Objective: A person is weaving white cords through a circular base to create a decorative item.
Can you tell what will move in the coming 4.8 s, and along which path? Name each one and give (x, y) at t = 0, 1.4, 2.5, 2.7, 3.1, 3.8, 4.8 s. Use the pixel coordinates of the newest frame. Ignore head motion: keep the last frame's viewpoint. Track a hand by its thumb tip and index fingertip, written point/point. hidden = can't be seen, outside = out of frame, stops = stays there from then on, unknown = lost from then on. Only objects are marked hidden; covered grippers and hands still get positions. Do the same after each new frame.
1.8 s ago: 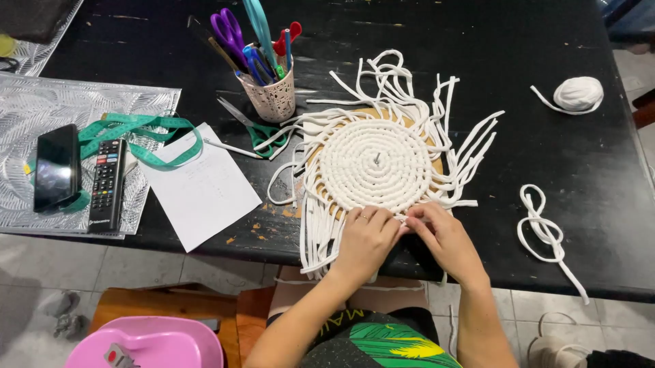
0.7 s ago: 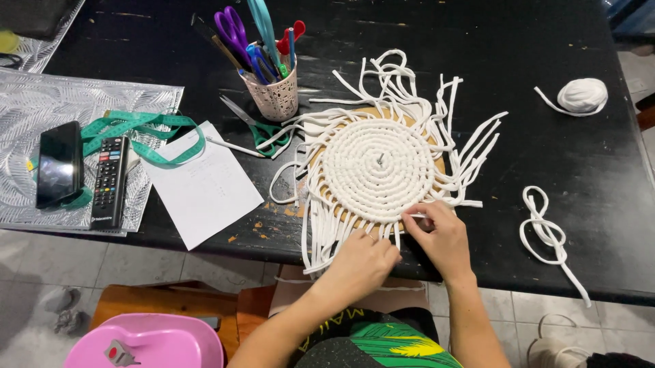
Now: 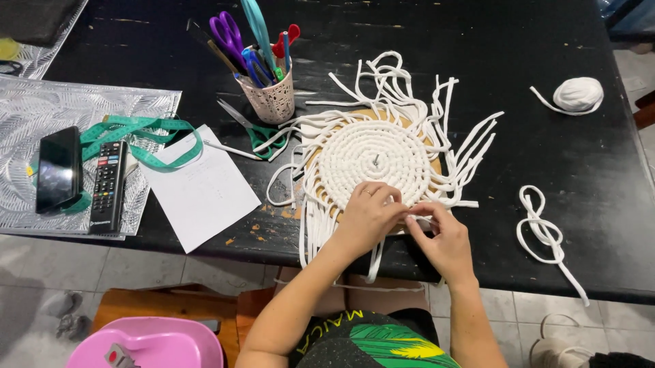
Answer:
left hand: (406, 212)/(402, 210) (394, 228)/(386, 234) (413, 251)/(386, 248) (401, 218)/(382, 216) (363, 254)/(358, 241) (367, 265)/(364, 241) (364, 264)/(355, 229)
right hand: (407, 220)/(412, 211) (413, 224)/(412, 211) (407, 212)/(412, 209) (408, 220)/(414, 215) (432, 169)/(431, 162) (387, 139)/(387, 123) (409, 162)/(415, 132)

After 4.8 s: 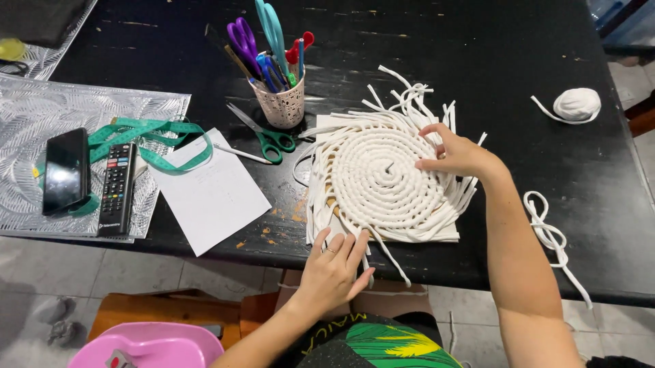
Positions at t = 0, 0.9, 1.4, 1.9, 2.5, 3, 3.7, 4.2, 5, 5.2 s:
left hand: (374, 267)/(366, 231) (333, 226)/(330, 211) (422, 231)/(431, 183) (414, 206)/(428, 182) (413, 203)/(426, 182) (421, 218)/(432, 185) (420, 229)/(422, 181) (361, 211)/(365, 180) (359, 238)/(360, 235) (369, 264)/(374, 251)
right hand: (417, 167)/(422, 138) (448, 172)/(450, 154) (467, 203)/(474, 185) (439, 222)/(444, 185) (430, 247)/(449, 226) (537, 281)/(542, 285) (446, 184)/(451, 178) (582, 184)/(578, 168) (395, 245)/(403, 239) (399, 247)/(406, 240)

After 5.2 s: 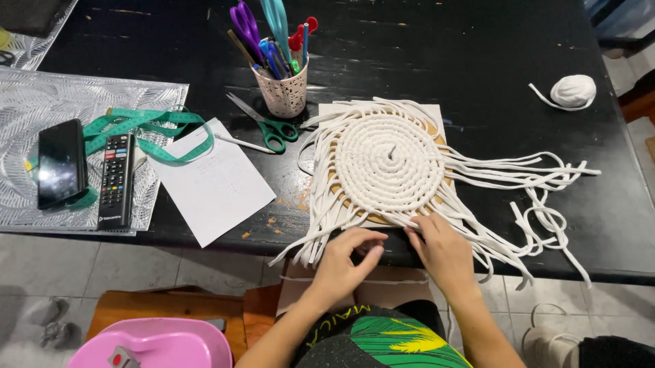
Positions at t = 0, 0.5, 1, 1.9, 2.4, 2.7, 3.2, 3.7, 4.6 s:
left hand: (382, 248)/(385, 235) (379, 243)/(395, 234) (381, 254)/(373, 256) (384, 212)/(382, 208) (392, 229)/(378, 229) (391, 228)/(385, 208) (378, 215)/(374, 213) (377, 211)/(378, 211) (361, 225)/(357, 231)
right hand: (408, 232)/(415, 225) (410, 227)/(409, 219) (405, 224)/(403, 218) (391, 220)/(392, 219) (391, 224)/(388, 222) (386, 222)/(384, 218) (404, 232)/(408, 213) (396, 220)/(395, 211) (386, 212)/(391, 209)

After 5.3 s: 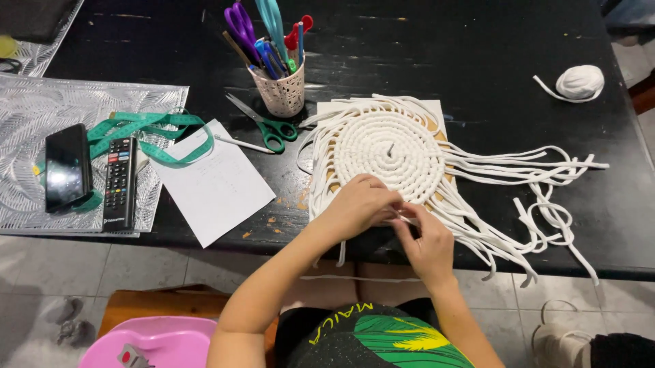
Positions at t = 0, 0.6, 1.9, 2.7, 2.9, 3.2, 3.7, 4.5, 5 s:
left hand: (394, 214)/(396, 205) (389, 213)/(388, 207) (381, 224)/(373, 224) (377, 213)/(378, 212) (375, 213)/(379, 213) (372, 220)/(374, 222) (381, 215)/(378, 209) (396, 235)/(409, 220) (389, 192)/(388, 181)
right hand: (392, 219)/(401, 206) (391, 218)/(395, 210) (389, 222)/(397, 215) (389, 220)/(390, 210) (391, 215)/(391, 210) (388, 214)/(392, 211) (391, 213)/(395, 211) (403, 231)/(408, 218) (405, 214)/(403, 213)

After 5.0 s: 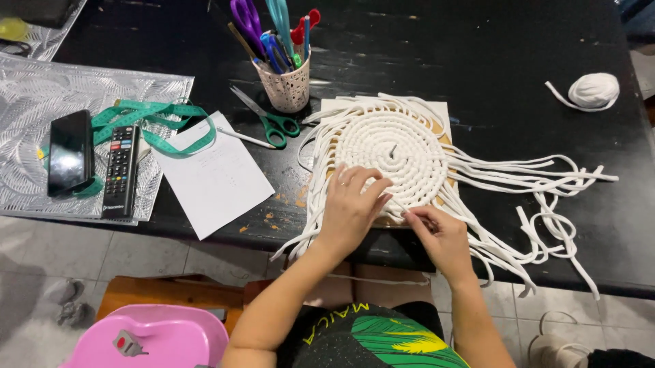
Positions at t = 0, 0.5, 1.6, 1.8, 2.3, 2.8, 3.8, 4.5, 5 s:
left hand: (389, 193)/(389, 182) (395, 210)/(389, 208) (383, 214)/(383, 215) (381, 213)/(386, 217) (375, 245)/(357, 255) (405, 213)/(402, 207) (397, 218)/(391, 218) (400, 230)/(392, 211) (382, 221)/(381, 221)
right hand: (405, 216)/(404, 215) (397, 225)/(399, 222) (402, 228)/(404, 218) (403, 220)/(401, 214) (396, 215)/(402, 216) (401, 222)/(419, 205) (405, 221)/(406, 220) (400, 222)/(402, 220) (399, 216)/(403, 213)

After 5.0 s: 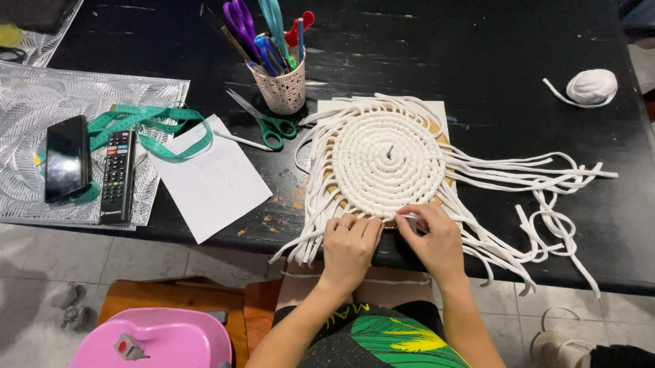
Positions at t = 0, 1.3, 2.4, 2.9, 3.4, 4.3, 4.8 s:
left hand: (379, 223)/(378, 223) (377, 231)/(369, 234) (402, 255)/(400, 247) (399, 272)/(400, 239) (413, 248)/(427, 251) (405, 215)/(398, 213) (403, 241)/(389, 241)
right hand: (396, 218)/(400, 214) (379, 218)/(378, 213) (403, 225)/(408, 223) (409, 227)/(414, 220) (409, 225)/(407, 215) (408, 216)/(411, 215) (405, 227)/(405, 224)

